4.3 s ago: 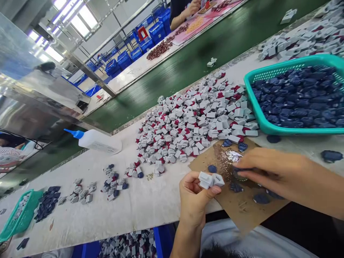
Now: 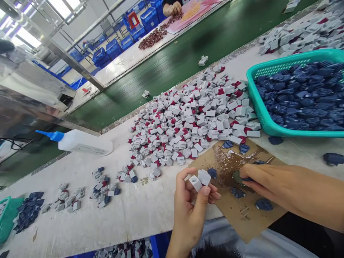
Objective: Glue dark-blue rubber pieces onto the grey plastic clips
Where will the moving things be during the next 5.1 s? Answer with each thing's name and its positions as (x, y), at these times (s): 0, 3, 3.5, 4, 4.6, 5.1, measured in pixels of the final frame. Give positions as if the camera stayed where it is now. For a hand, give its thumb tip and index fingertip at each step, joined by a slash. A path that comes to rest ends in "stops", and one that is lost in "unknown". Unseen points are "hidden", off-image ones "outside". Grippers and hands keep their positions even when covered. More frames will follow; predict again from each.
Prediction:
grey plastic clip: hidden hidden (139, 134) (177, 174) (202, 192) (212, 196)
dark-blue rubber piece: hidden hidden hidden (266, 182) (252, 179) (247, 188)
left hand: (206, 185)/(197, 172) (117, 102)/(115, 106) (133, 126)/(136, 126) (186, 183)/(174, 172) (211, 201)/(199, 195) (224, 203)/(210, 197)

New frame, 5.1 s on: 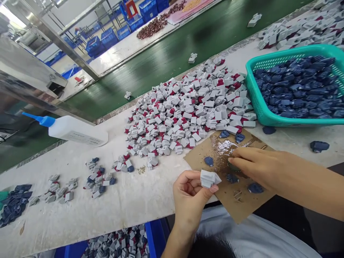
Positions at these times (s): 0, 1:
grey plastic clip: (210, 179) (214, 196)
dark-blue rubber piece: (242, 171) (228, 191)
left hand: (221, 185)/(208, 181) (224, 208)/(208, 189)

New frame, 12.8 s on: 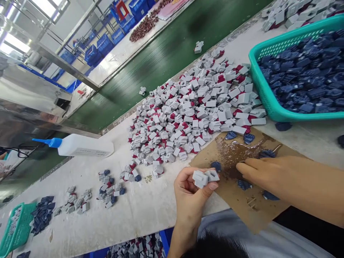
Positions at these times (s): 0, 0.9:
grey plastic clip: (205, 178) (225, 186)
left hand: (220, 182)/(206, 174) (241, 194)/(232, 179)

